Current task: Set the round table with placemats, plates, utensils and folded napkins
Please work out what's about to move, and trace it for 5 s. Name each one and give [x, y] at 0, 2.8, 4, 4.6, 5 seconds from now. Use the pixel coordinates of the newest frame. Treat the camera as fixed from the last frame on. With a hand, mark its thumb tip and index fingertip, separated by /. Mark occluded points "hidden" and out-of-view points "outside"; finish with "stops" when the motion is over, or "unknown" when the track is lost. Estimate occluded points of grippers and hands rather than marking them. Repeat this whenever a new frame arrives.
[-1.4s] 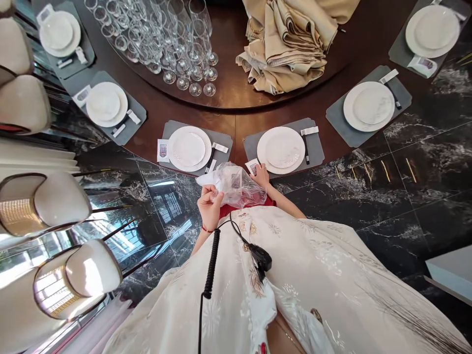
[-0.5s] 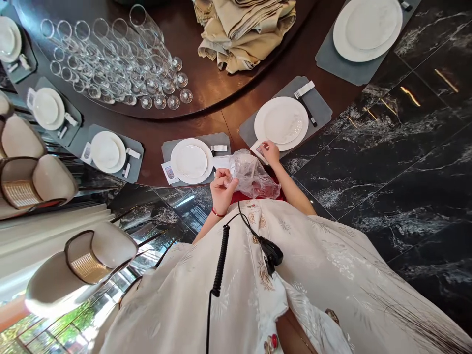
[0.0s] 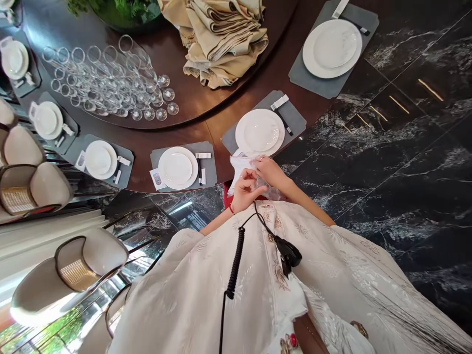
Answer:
clear plastic bag: [247, 177] [237, 192] [228, 159] [239, 158] [240, 157]
left hand: [269, 189]/[250, 194] [235, 206]/[224, 217] [223, 172]/[218, 190] [255, 166]/[239, 178] [260, 163]/[242, 175]

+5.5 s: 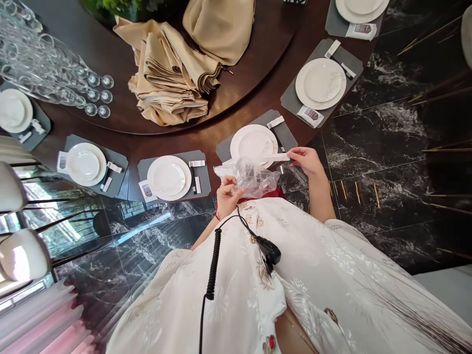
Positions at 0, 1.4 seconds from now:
white wet wipe packet: [277, 157] [249, 153]
left hand: [245, 188]/[231, 198] [252, 183]/[241, 193]
right hand: [283, 153]/[286, 153] [249, 147]/[255, 142]

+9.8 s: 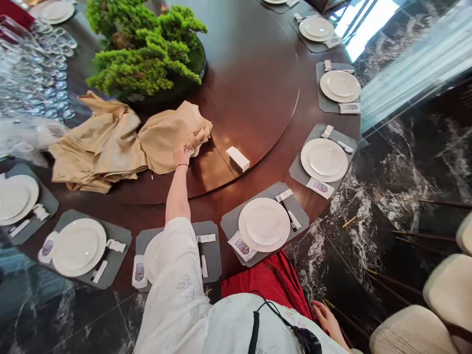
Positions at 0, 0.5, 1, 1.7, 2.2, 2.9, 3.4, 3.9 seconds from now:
beige cloth napkin: [170, 136] [190, 150] [281, 215] [276, 218] [470, 164] [375, 52] [288, 119] [275, 142]

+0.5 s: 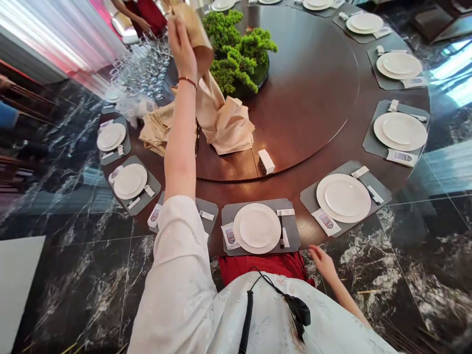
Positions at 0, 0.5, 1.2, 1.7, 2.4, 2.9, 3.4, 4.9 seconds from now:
beige cloth napkin: [218, 142] [238, 197] [252, 214] [414, 232] [413, 110] [319, 146] [300, 163] [294, 160]
right hand: [309, 250]/[306, 248] [280, 196]/[275, 168] [322, 180]/[324, 188] unknown

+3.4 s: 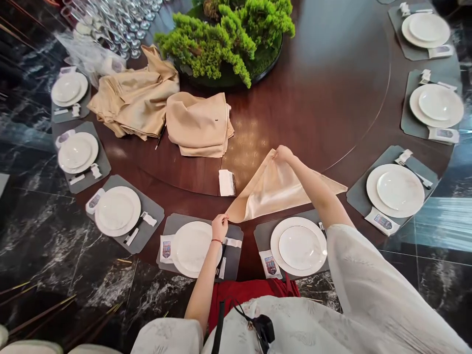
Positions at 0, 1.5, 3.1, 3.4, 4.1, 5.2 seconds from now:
beige cloth napkin: [277, 189] [274, 181] [246, 180] [265, 186] [266, 181] [272, 154]
black lattice holder with white tissues: [226, 183] [226, 183] [184, 163] [183, 167] stops
left hand: [223, 220]/[229, 219] [261, 209]/[267, 203] [196, 177]/[200, 177] [191, 179]/[196, 178] [208, 181]/[213, 181] [221, 137]/[225, 137]

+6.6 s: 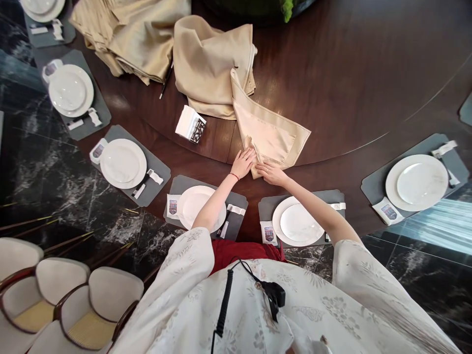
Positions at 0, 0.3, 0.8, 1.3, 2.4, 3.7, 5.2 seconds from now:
beige cloth napkin: [267, 133] [267, 132] [267, 128] [266, 128] [265, 142] [268, 153] [235, 164]
left hand: [251, 163]/[256, 156] [250, 161]/[254, 154] [254, 165]/[256, 155] [249, 158]/[253, 147] [240, 153]/[242, 149] [244, 148]/[247, 148] unknown
right hand: [263, 175]/[255, 173] [261, 173]/[254, 172] [259, 159]/[256, 156] [257, 164]/[253, 162] [247, 159]/[244, 154] [250, 156]/[245, 154] [242, 165]/[239, 164]

